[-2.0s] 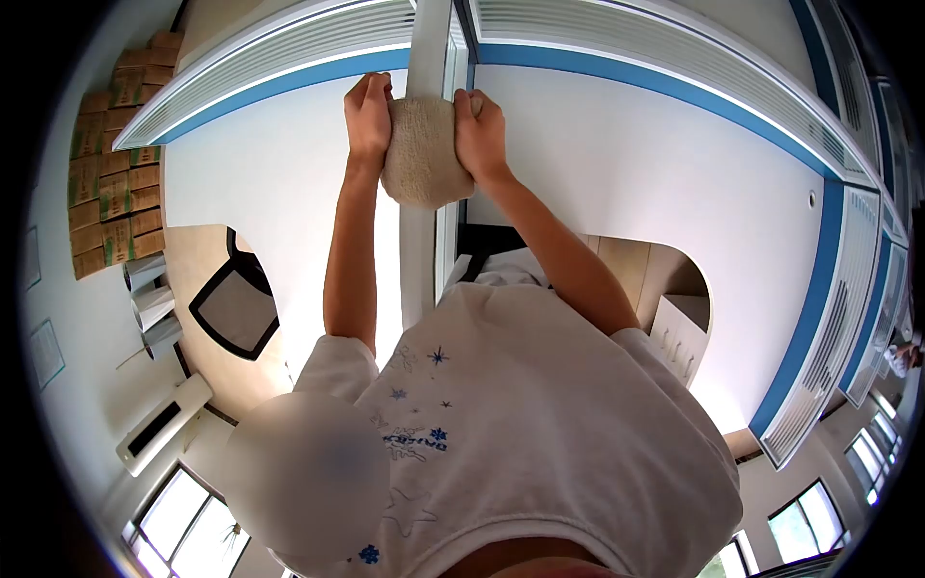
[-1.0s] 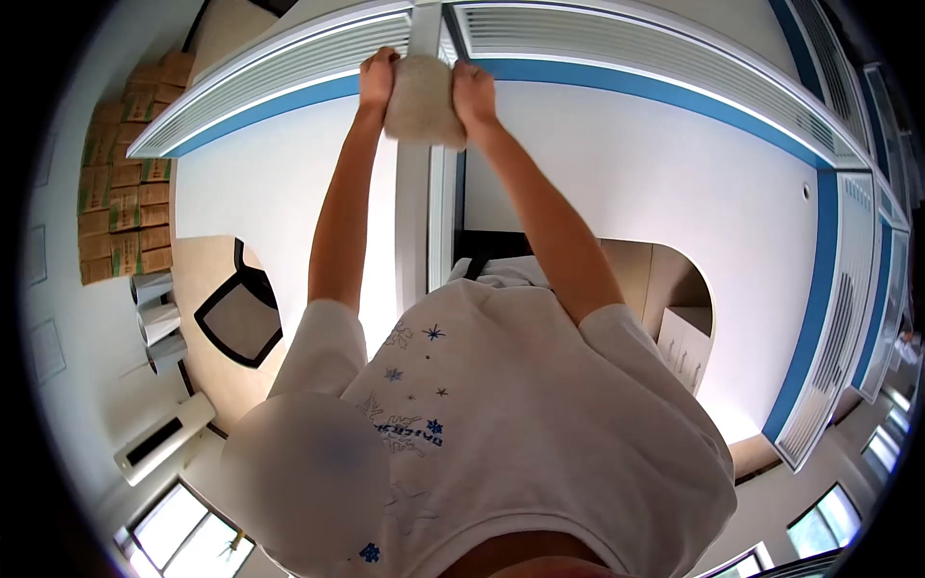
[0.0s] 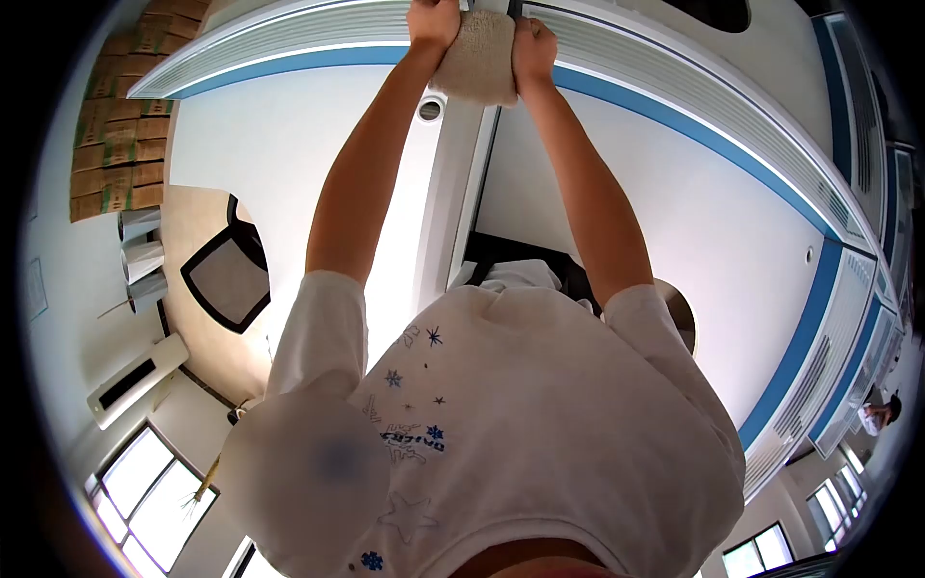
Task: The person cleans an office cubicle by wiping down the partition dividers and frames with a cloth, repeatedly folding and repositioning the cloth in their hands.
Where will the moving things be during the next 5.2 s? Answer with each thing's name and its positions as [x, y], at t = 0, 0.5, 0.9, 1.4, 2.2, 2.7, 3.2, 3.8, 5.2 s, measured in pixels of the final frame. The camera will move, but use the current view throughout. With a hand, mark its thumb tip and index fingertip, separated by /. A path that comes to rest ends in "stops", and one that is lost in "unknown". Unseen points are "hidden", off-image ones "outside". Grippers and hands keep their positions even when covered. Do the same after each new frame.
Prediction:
beige cleaning cloth: [478, 58] [463, 126] [462, 134] [473, 70] [464, 161] [457, 163] [457, 164] [455, 162] [457, 152]
left hand: outside/[445, 7] [430, 53]/[440, 70] [430, 55]/[434, 78] [442, 8]/[444, 22] [453, 85]/[442, 84] [445, 110]/[454, 92] [448, 103]/[435, 103] [436, 90]/[428, 113] [423, 85]/[433, 85]
right hand: [522, 22]/[513, 31] [515, 92]/[504, 99] [505, 76]/[491, 87] [523, 32]/[512, 41] [504, 99]/[503, 107] [468, 101]/[486, 125] [467, 107]/[482, 142] [476, 104]/[479, 132] [475, 102]/[477, 130]

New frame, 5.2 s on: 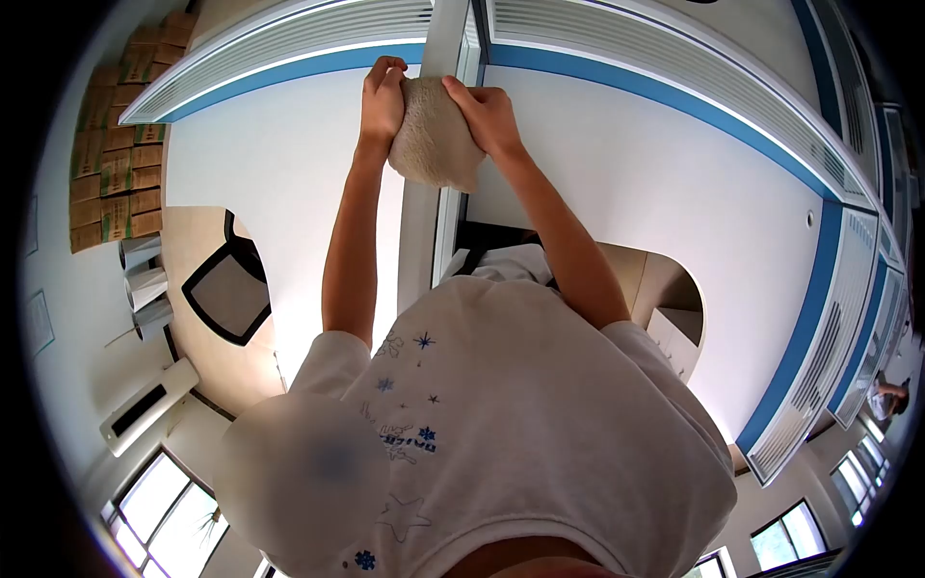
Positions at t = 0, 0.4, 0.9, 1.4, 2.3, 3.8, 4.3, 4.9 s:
beige cleaning cloth: [434, 133] [440, 89] [442, 78] [431, 146] [434, 144] [430, 180] [445, 70] [432, 174]
left hand: [395, 73]/[406, 73] [410, 36]/[418, 33] [407, 33]/[413, 31] [396, 87]/[403, 97] [394, 79]/[408, 88] [392, 126]/[406, 129] [412, 26]/[415, 34] [387, 118]/[412, 121]
right hand: [444, 81]/[452, 111] [449, 35]/[456, 58] [450, 37]/[471, 67] [440, 88]/[451, 117] [447, 92]/[453, 123] [440, 125]/[449, 153] [454, 22]/[467, 47] [442, 125]/[442, 155]

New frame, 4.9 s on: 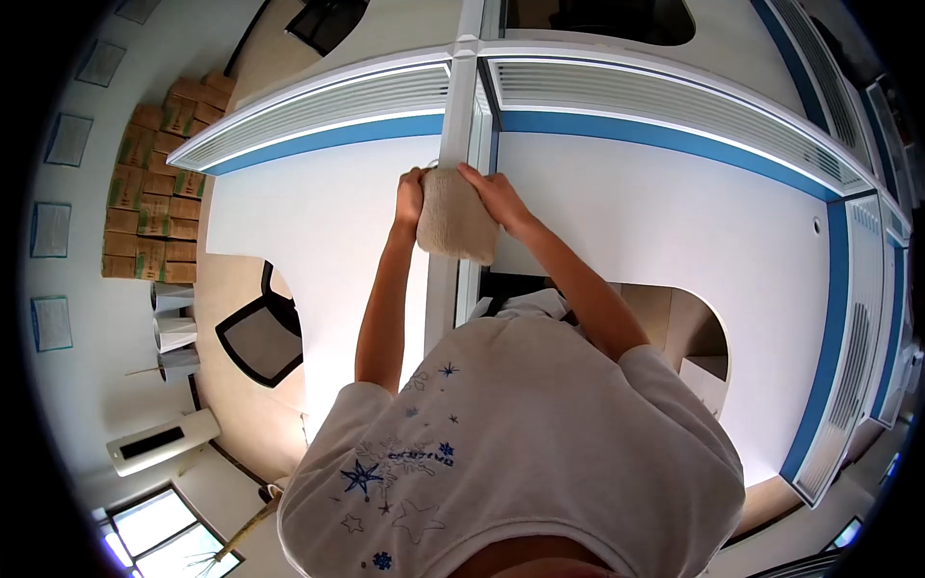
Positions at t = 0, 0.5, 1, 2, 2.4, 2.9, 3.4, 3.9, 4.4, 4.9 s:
beige cleaning cloth: [455, 214] [456, 196] [464, 147] [463, 126] [451, 198] [467, 124] [459, 166] [460, 133] [457, 161] [459, 159]
left hand: [417, 168]/[438, 173] [425, 147]/[431, 159] [428, 108]/[437, 117] [428, 94]/[437, 96] [414, 145]/[429, 155] [442, 100]/[442, 97] [428, 122]/[437, 128] [433, 105]/[435, 108] [426, 122]/[441, 130] [437, 127]/[439, 125]
right hand: [461, 166]/[463, 197] [462, 142]/[468, 166] [473, 104]/[476, 129] [462, 79]/[475, 99] [461, 142]/[463, 165] [461, 79]/[475, 100] [464, 124]/[475, 153] [463, 91]/[479, 116] [464, 115]/[472, 144] [462, 115]/[471, 138]

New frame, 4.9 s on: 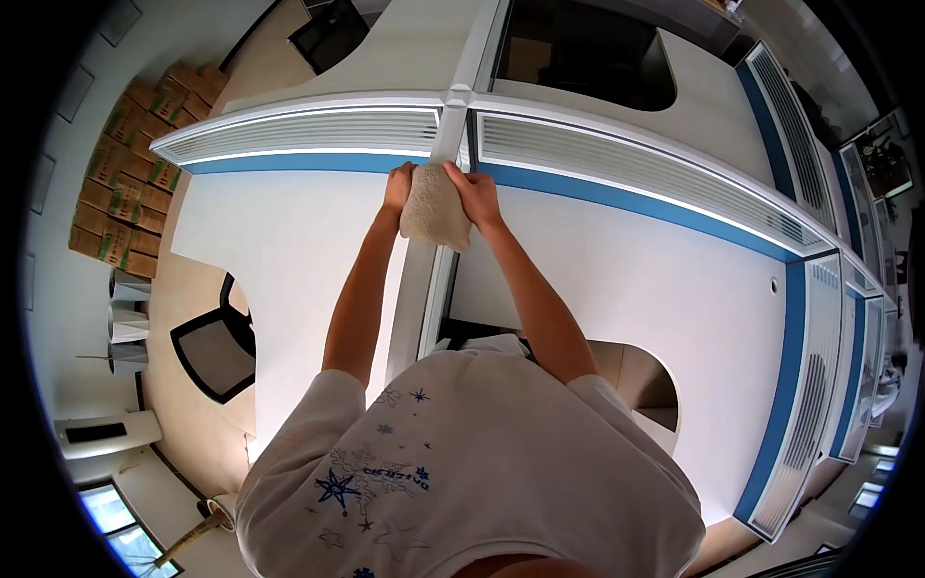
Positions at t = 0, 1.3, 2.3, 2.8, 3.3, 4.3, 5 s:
beige cleaning cloth: [435, 207] [432, 225] stops
right hand: [446, 165]/[450, 188] [449, 182]/[441, 208] stops

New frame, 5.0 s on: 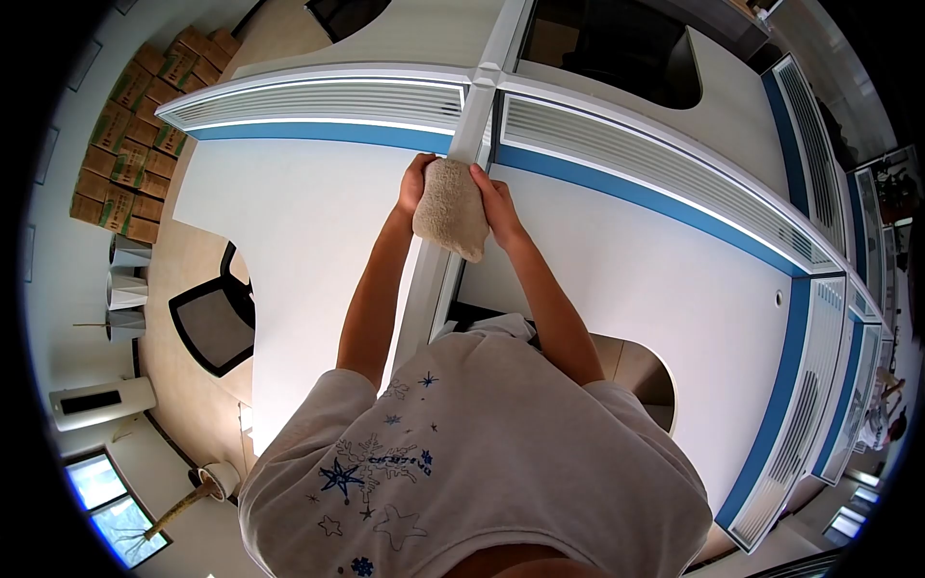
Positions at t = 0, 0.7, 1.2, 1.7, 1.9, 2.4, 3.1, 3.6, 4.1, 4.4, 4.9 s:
beige cleaning cloth: [451, 210] [451, 208] [455, 184] [459, 164] [457, 169] [468, 170] [447, 193] [448, 198] [451, 199] [457, 185] [459, 189]
left hand: [430, 154]/[446, 163] [432, 154]/[445, 163] [474, 181]/[451, 146] [480, 149]/[467, 120] [480, 138]/[458, 117] [442, 150]/[444, 145] [390, 189]/[389, 184] [404, 207]/[410, 188] [408, 176]/[420, 186] [415, 170]/[425, 169] [428, 136]/[426, 148]
right hand: [475, 165]/[460, 191] [473, 167]/[462, 189] [451, 189]/[483, 170] [461, 148]/[493, 128] [460, 148]/[493, 129] [489, 179]/[489, 169] [488, 215]/[493, 193] [517, 194]/[519, 187] [484, 180]/[491, 189] [484, 182]/[495, 173] [502, 156]/[488, 163]

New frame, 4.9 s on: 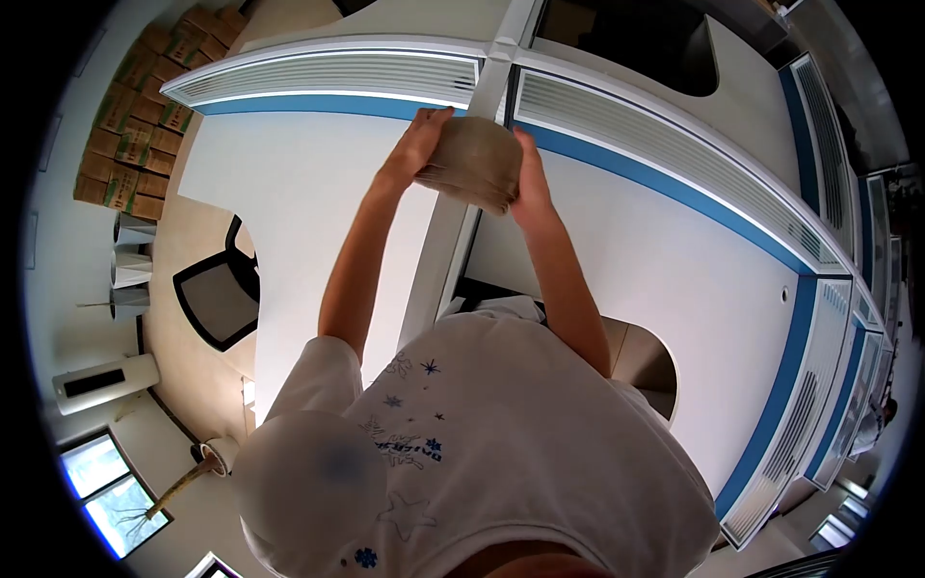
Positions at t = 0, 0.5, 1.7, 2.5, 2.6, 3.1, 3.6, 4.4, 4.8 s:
beige cleaning cloth: [473, 162] [473, 134] [467, 138] [465, 156] [469, 148] [468, 165] [475, 134] [469, 147] [470, 149]
left hand: [442, 108]/[439, 120] [455, 92]/[469, 108] [455, 97]/[465, 109] [458, 109]/[465, 122] [460, 104]/[469, 117] [453, 113]/[460, 129] [462, 87]/[457, 98] [456, 101]/[466, 115] [457, 100]/[473, 114]
right hand: [518, 129]/[502, 137] [509, 99]/[494, 116] [516, 113]/[513, 127] [502, 122]/[496, 136] [505, 116]/[500, 130] [504, 135]/[496, 148] [509, 105]/[506, 118] [506, 114]/[499, 128] [509, 121]/[504, 135]

